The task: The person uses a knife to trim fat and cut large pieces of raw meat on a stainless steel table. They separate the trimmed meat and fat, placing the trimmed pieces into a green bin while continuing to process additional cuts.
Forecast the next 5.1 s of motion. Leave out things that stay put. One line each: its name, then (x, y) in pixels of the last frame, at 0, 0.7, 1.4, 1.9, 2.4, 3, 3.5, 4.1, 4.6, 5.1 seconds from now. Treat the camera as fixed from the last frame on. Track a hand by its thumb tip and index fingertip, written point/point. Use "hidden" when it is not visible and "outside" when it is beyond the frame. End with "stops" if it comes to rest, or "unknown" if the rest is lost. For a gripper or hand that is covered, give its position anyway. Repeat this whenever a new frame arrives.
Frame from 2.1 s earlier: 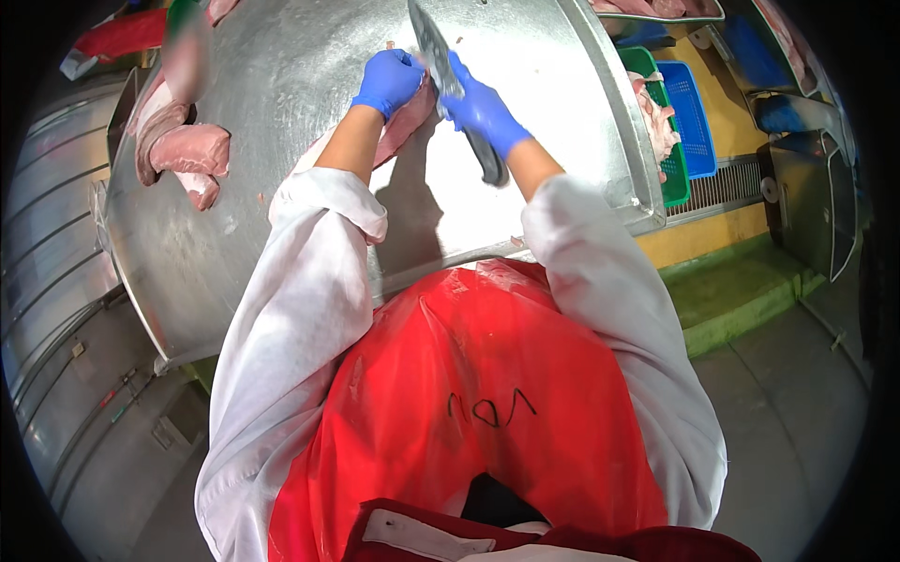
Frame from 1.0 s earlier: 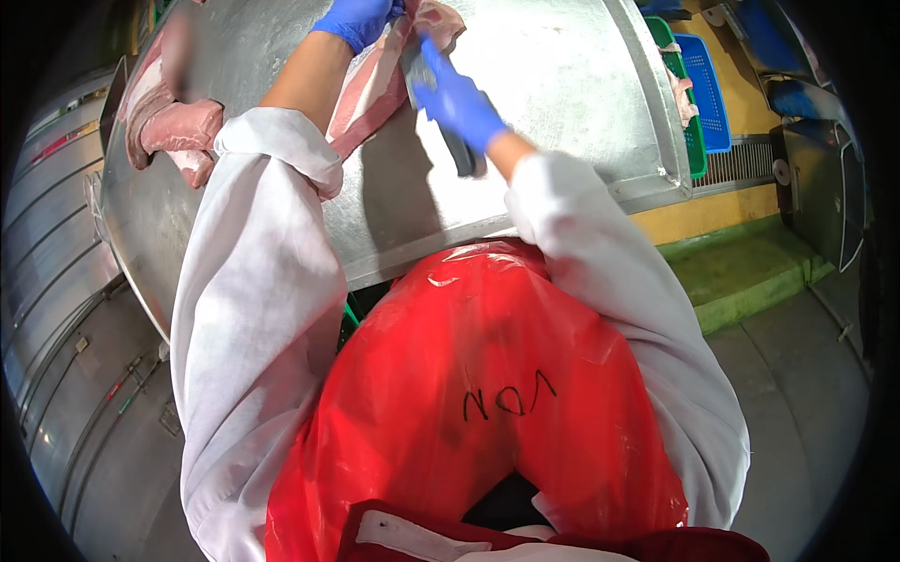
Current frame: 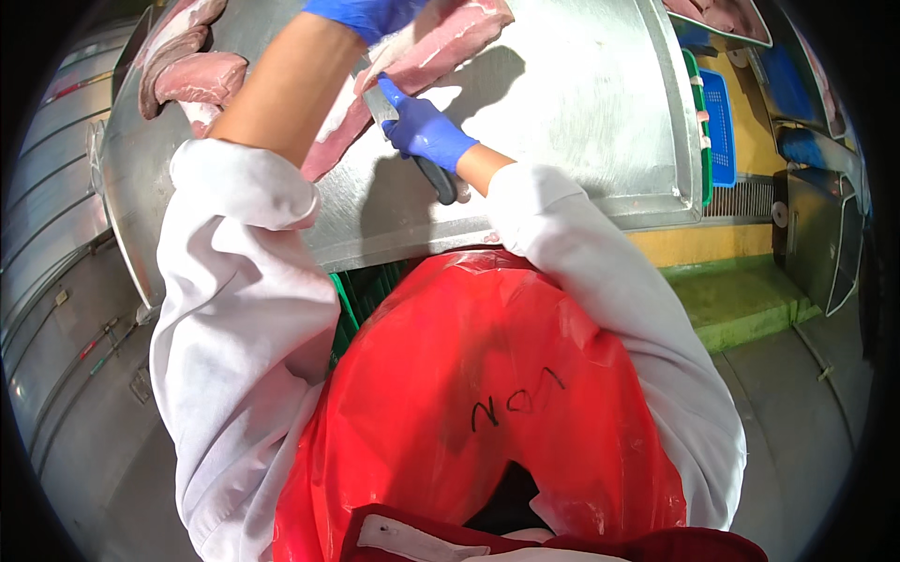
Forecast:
large black-handled knife: (397, 132) (382, 137) (347, 133) (334, 225) (285, 188) (427, 158) (578, 117) (510, 48) (493, 30) (463, 79)
long pork loin: (401, 73) (393, 71) (390, 75) (358, 99) (361, 85) (361, 85) (361, 85) (389, 84) stops
long pale strip of fat: (394, 49) (386, 42) (286, 125) (267, 131) (238, 143) (688, 5) (769, 121) hidden hidden hidden
left hand: outside outside (209, 4)/(215, 10) (141, 231)/(145, 232) (147, 266)/(149, 263) unknown
right hand: (391, 133)/(386, 82) (375, 136)/(368, 95) (342, 147)/(338, 100) (321, 207)/(317, 161) (283, 209)/(281, 161) (439, 185)/(418, 119) (567, 129)/(590, 75) (501, 64)/(525, 22) (481, 38)/(506, 1) (463, 84)/(460, 35)

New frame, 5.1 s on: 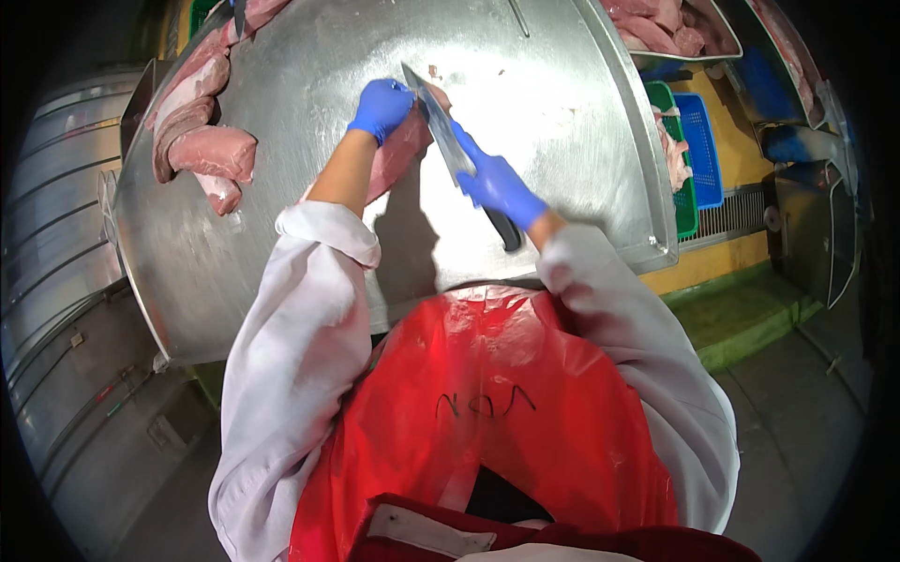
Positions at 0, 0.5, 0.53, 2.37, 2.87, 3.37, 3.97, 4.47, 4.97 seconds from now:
large black-handled knife: (458, 160) (423, 111) (422, 108) (336, 285) (396, 134) (405, 124) (418, 196) (536, 258) (645, 239)
long pork loin: (391, 162) (374, 164) (374, 162) (321, 216) (321, 216) (369, 170) (392, 178) (401, 142) (396, 132)
thin pink meat strip: hidden (408, 94) (407, 93) hidden (298, 492) hidden hidden hidden hidden
left hand: (411, 95)/(408, 98) (416, 73)/(419, 78) (419, 71)/(422, 77) (146, 305)/(142, 301) (267, 525)/(269, 521) (337, 219)/(321, 196) (368, 217)/(353, 203) (343, 209)/(340, 181) (406, 156)/(382, 137)
right hand: (458, 165)/(454, 116) (417, 128)/(418, 82) (416, 125)/(418, 81) (342, 280)/(330, 245) (393, 146)/(383, 101) (410, 132)/(390, 94) (441, 209)/(406, 173) (553, 279)/(533, 233) (642, 264)/(659, 217)

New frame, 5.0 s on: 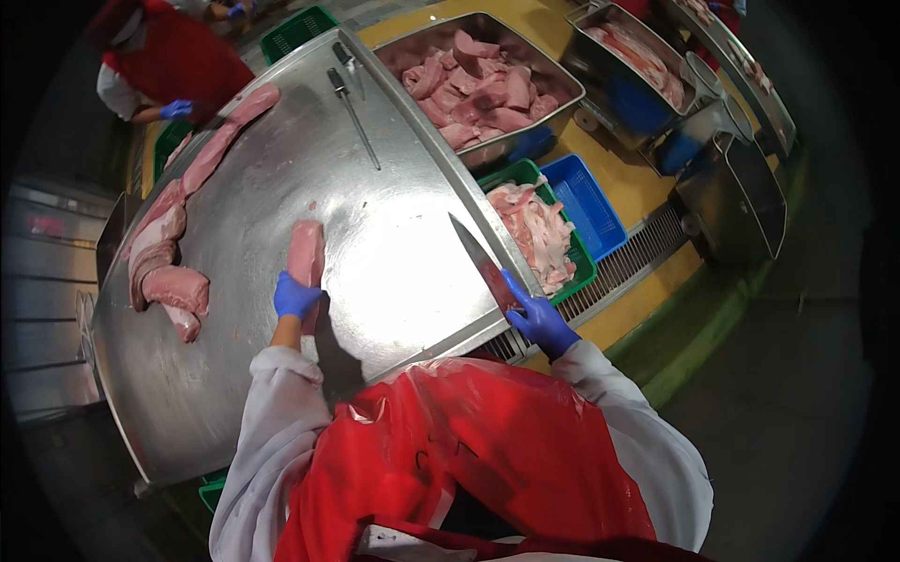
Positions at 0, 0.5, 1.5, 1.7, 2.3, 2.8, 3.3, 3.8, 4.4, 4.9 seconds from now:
large black-handled knife: (502, 291) (470, 277) (388, 309) (408, 307) (394, 306) (424, 273) (343, 244) (328, 201) (332, 228) (347, 293)
thick fat-backed pork loin: (174, 287) (179, 279) (186, 265) (186, 271) (221, 321) (267, 323) (329, 298) (337, 284) stops
left hand: (314, 287)/(295, 275) (345, 107)/(354, 98) (191, 257)/(197, 274) (181, 260)/(191, 272) (210, 325)/(212, 319) (297, 339)/(285, 335) (305, 275)/(284, 255) (308, 256)/(294, 233) (308, 250)/(294, 227) (297, 236)/(282, 217)
right hand: (510, 313)/(506, 268) (486, 298)/(475, 256) (400, 336)/(392, 294) (422, 339)/(415, 297) (410, 330)/(398, 288) (434, 292)/(424, 252) (345, 254)/(343, 213) (325, 212)/(324, 178) (327, 237)/(326, 202) (343, 295)/(338, 256)

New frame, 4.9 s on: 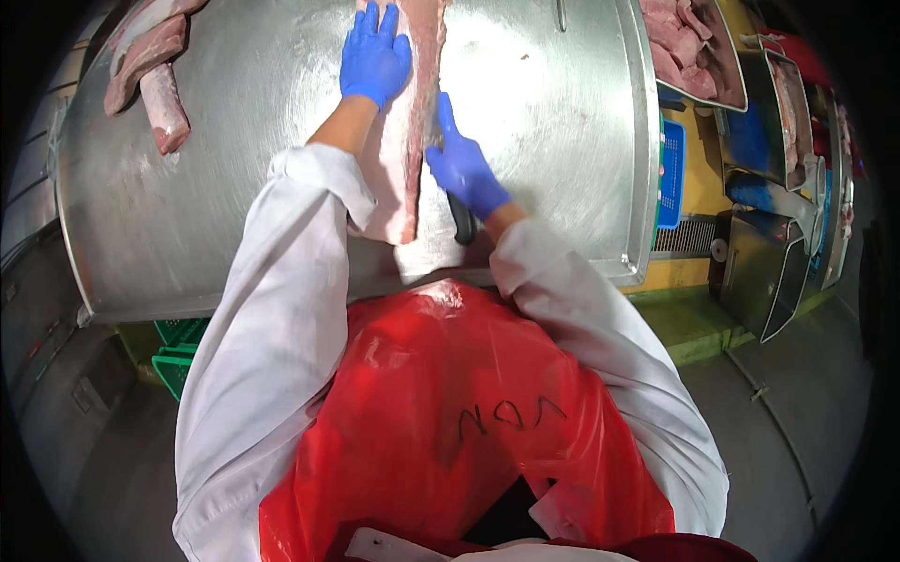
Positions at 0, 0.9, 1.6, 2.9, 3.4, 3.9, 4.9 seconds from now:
large black-handled knife: (440, 148) (437, 222) (607, 305) (500, 51) (469, 104) (488, 150) (394, 266)
thick fat-backed pork loin: (401, 105) (401, 105) (394, 101) (417, 142) (429, 160) (426, 168) (395, 198)
long thick meat strip: hidden hidden hidden hidden (433, 54) (323, 178) (295, 283)
left hand: (401, 42)/(390, 9) (396, 102)/(391, 69) (384, 101)/(399, 82) (438, 30)/(415, 30) (455, 9)/(446, 13) (278, 181)/(252, 147) (250, 312)/(248, 286)
right hand: (435, 148)/(449, 96) (425, 222)/(442, 166) (593, 328)/(629, 288) (496, 65)/(507, 20) (459, 112)/(439, 72) (486, 164)/(478, 107) (388, 271)/(361, 228)

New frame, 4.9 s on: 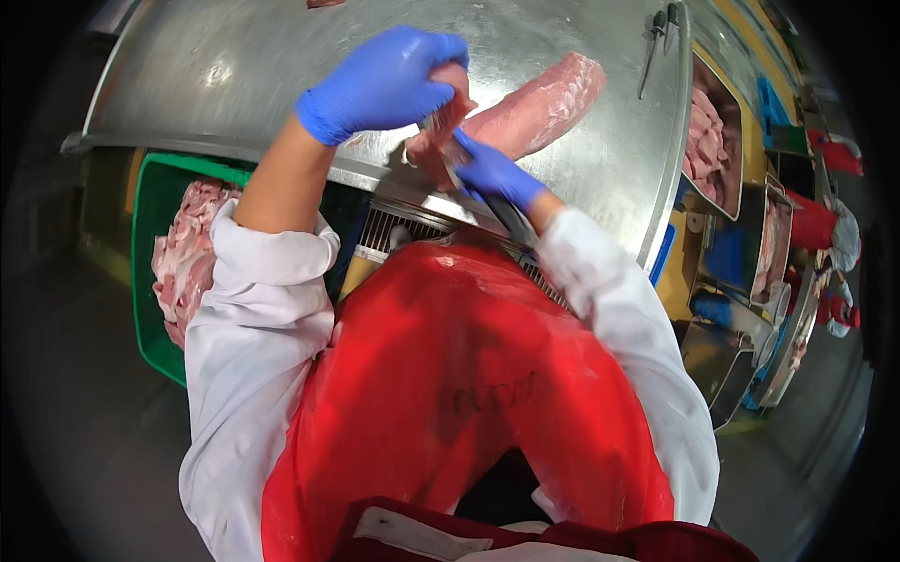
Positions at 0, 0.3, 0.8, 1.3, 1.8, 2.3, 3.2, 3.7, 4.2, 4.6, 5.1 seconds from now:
large black-handled knife: (471, 180) (421, 191) (559, 40) (572, 144) (511, 87) (544, 144) (505, 119) (515, 201) (519, 244) (484, 212) (510, 71)
thick fat-backed pork loin: (509, 124) (499, 115) (499, 115) (489, 108) (493, 100) stops
long thick meat strip: (447, 105) (176, 72) (192, 254) hidden hidden hidden hidden hidden hidden hidden hidden
small pink meat trimming: hidden hidden hidden hidden hidden hidden hidden (460, 111) (421, 122) (416, 120) (149, 297)
left hand: (435, 78)/(441, 66) (64, 137)/(79, 106) (180, 268)/(157, 262) (442, 84)/(432, 53) (393, 126)/(375, 106) (366, 105)/(356, 93) (470, 112)/(457, 118) (459, 90)/(456, 98) (386, 83)/(393, 87) (405, 102)/(410, 98) (141, 300)/(144, 292)
right hand: (468, 178)/(458, 139) (433, 202)/(403, 160) (555, 47)/(550, 21) (568, 151)/(577, 125) (511, 92)/(497, 60) (549, 149)/(531, 114) (503, 125)/(499, 87) (517, 204)/(511, 161) (517, 254)/(517, 202) (481, 217)/(484, 173) (507, 77)/(505, 47)

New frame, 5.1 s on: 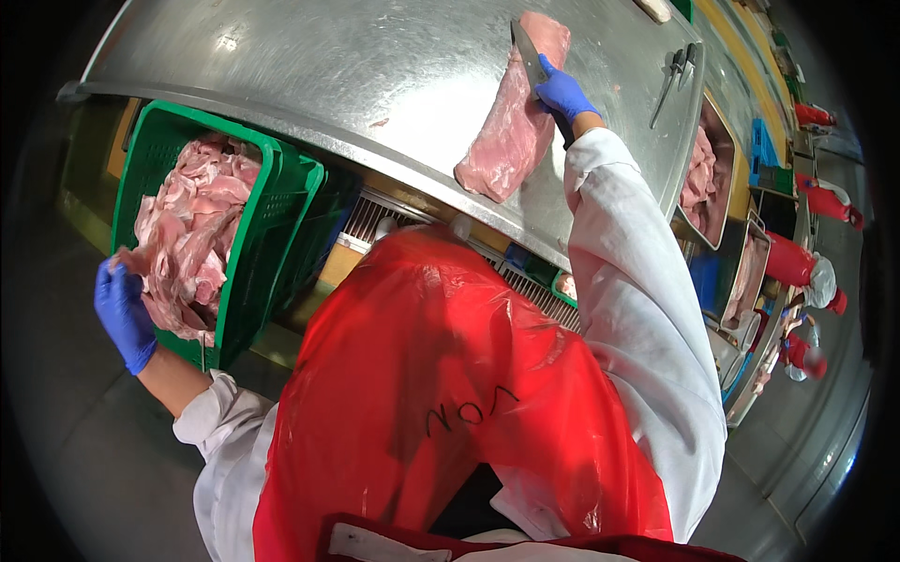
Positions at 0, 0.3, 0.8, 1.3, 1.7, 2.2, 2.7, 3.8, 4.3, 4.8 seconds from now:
large black-handled knife: (540, 81) (538, 104) (595, 198) (511, 112) (530, 148) (555, 187) (610, 185) (614, 231) (634, 134) (644, 234)
thick fat-backed pork loin: (517, 110) (517, 110) (516, 113) (511, 110) (511, 110) (511, 110) (516, 107) (516, 138) (548, 145) (557, 144)
small fatty membrane scrap: hidden hidden hidden (487, 108) (470, 102) (222, 110) hidden hidden hidden hidden
left hand: (123, 264)/(125, 254) (161, 230)/(140, 226) (524, 98)/(491, 81) (485, 90)/(476, 95) (461, 81)/(458, 85) (197, 114)/(205, 109) (534, 148)/(502, 81) (448, 141)/(450, 84) (525, 168)/(527, 146) (615, 183)/(603, 161)
right hand: (537, 87)/(539, 57) (537, 115)/(538, 81) (595, 217)/(607, 171) (509, 113)/(518, 79) (531, 153)/(537, 116) (556, 207)/(567, 162) (604, 202)/(627, 171) (612, 235)/(624, 211) (633, 126)/(641, 110) (640, 231)/(663, 222)

